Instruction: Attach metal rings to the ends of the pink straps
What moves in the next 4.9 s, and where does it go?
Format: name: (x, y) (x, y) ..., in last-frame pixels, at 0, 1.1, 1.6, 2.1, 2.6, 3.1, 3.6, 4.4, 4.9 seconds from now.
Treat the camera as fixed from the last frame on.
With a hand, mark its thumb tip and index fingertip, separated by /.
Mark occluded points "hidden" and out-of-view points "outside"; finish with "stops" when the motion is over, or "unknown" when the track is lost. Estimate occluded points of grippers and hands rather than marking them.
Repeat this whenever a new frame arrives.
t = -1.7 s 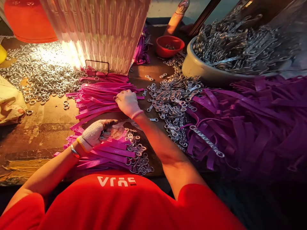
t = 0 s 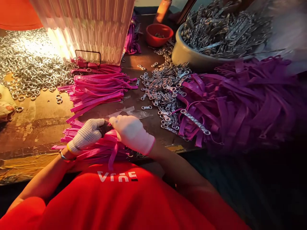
pink strap: (114, 151) (103, 129) hidden hidden hidden hidden hidden hidden hidden
handful of metal rings: hidden hidden (99, 133) (100, 142) (97, 141) (95, 148) (86, 146) (85, 149) (84, 152)
metal ring clasp: hidden hidden (143, 110) (107, 127) (104, 127) (106, 128) (109, 121) (99, 131) (92, 136)
left hand: (112, 129)/(106, 134) (74, 130)/(82, 125) (102, 121)/(110, 121) (108, 127)/(111, 125) (101, 130)/(106, 131) (103, 133)/(111, 132) (93, 135)/(102, 130) (102, 134)/(98, 141) (90, 133)/(88, 142)
right hand: (116, 126)/(114, 126) (123, 139)/(128, 135) (143, 112)/(141, 111) (109, 130)/(102, 122) (105, 131)/(98, 120) (107, 128)/(102, 118) (109, 120)/(108, 112) (104, 134)/(99, 129) (92, 141)/(100, 139)

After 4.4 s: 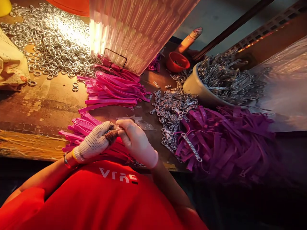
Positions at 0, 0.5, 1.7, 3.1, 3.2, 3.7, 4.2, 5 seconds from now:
pink strap: hidden hidden (99, 107) (102, 100) (119, 117) (121, 113) (129, 114) (124, 115)
metal ring clasp: (117, 128) (106, 130) (106, 125) (127, 133) (130, 131) (130, 130) (130, 127) (124, 132)
left hand: (120, 131)/(113, 137) (108, 127)/(102, 135) (83, 102)/(81, 102) (115, 106)/(116, 95) (125, 119)/(123, 113) (134, 128)/(126, 136) (127, 132)/(124, 136) (121, 133)/(122, 136)
right hand: (120, 132)/(115, 125) (105, 135)/(111, 135) (108, 124)/(105, 126) (128, 134)/(123, 128) (133, 132)/(128, 126) (136, 131)/(130, 129) (133, 127)/(128, 124) (122, 135)/(124, 133)

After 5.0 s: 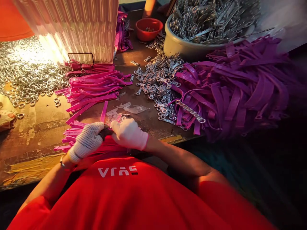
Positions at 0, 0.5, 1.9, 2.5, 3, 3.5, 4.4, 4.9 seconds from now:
pink strap: hidden hidden hidden hidden (87, 105) (87, 105) (88, 118) (87, 118)
handful of metal rings: hidden (87, 128) (97, 142) (97, 139) hidden hidden hidden hidden
metal ring clasp: hidden (138, 91) (103, 123) (106, 126) (115, 106) (120, 110) (108, 123) (105, 123)
left hand: (106, 132)/(109, 133) (92, 117)/(97, 116) (103, 124)/(105, 132) (107, 123)/(102, 131) (110, 106)/(109, 112) (111, 102)/(114, 99) (105, 129)/(104, 133) unknown
right hand: (110, 132)/(113, 129) (137, 93)/(139, 93) (109, 127)/(101, 117) (109, 126)/(113, 131) (114, 108)/(112, 111) (121, 113)/(116, 109) (111, 124)/(110, 123) (108, 124)/(105, 119)

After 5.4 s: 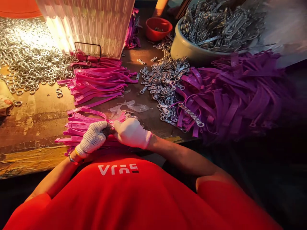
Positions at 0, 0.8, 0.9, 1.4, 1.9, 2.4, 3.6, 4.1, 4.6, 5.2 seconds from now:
pink strap: hidden hidden hidden (93, 105) (93, 105) (93, 105) (95, 110) (96, 111) (101, 114) hidden
handful of metal rings: hidden (101, 121) (104, 122) (105, 131) hidden hidden hidden hidden hidden (97, 121)
metal ring clasp: hidden (154, 89) (155, 89) (123, 109) (113, 121) (117, 116) (110, 122) (111, 124) hidden hidden
right hand: (113, 131)/(118, 128) (159, 91)/(155, 89) (158, 88)/(155, 89) (125, 114)/(120, 110) (117, 122)/(109, 114) (118, 119)/(120, 122) (117, 123)/(114, 120) (114, 129)/(112, 120) (113, 129)/(118, 124) (153, 96)/(152, 96)

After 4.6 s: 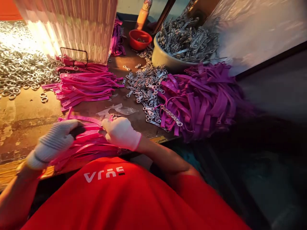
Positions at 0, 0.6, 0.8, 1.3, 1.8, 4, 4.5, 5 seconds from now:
handful of metal rings: hidden (84, 126) (84, 133) (82, 140) (80, 147) hidden hidden hidden
metal ring clasp: hidden (138, 100) (135, 97) (85, 130) (94, 123) (105, 134) (106, 129) (108, 122)
left hand: (83, 132)/(85, 132) (85, 119)/(90, 114) (90, 125)/(92, 118) (91, 130)/(93, 123) (87, 128)/(88, 138) unknown
right hand: (101, 133)/(106, 128) (138, 100)/(138, 100) (136, 98)/(133, 98) (94, 132)/(86, 129) (97, 124)/(93, 122) (106, 136)/(101, 131) (106, 132)/(100, 132) (113, 122)/(107, 118)

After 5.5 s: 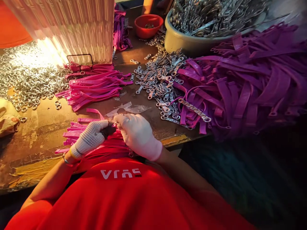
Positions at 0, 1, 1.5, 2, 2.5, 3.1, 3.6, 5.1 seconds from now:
pink strap: (97, 113) (99, 121) hidden hidden hidden hidden hidden hidden
pink strap: hidden hidden hidden hidden hidden (88, 105) hidden (119, 117)
metal ring clasp: hidden hidden (146, 93) (103, 133) (100, 135) (103, 129) (107, 136) (114, 133)
left hand: (112, 131)/(112, 135) (84, 127)/(88, 121) (99, 128)/(103, 121) (103, 131)/(104, 137) (102, 136)/(99, 141) (74, 116)/(77, 113) unknown
right hand: (119, 125)/(115, 120) (134, 111)/(136, 111) (148, 97)/(147, 95) (105, 135)/(96, 130) (104, 135)/(103, 136) (102, 131)/(100, 130) (108, 138)/(105, 137) (118, 136)/(118, 131)

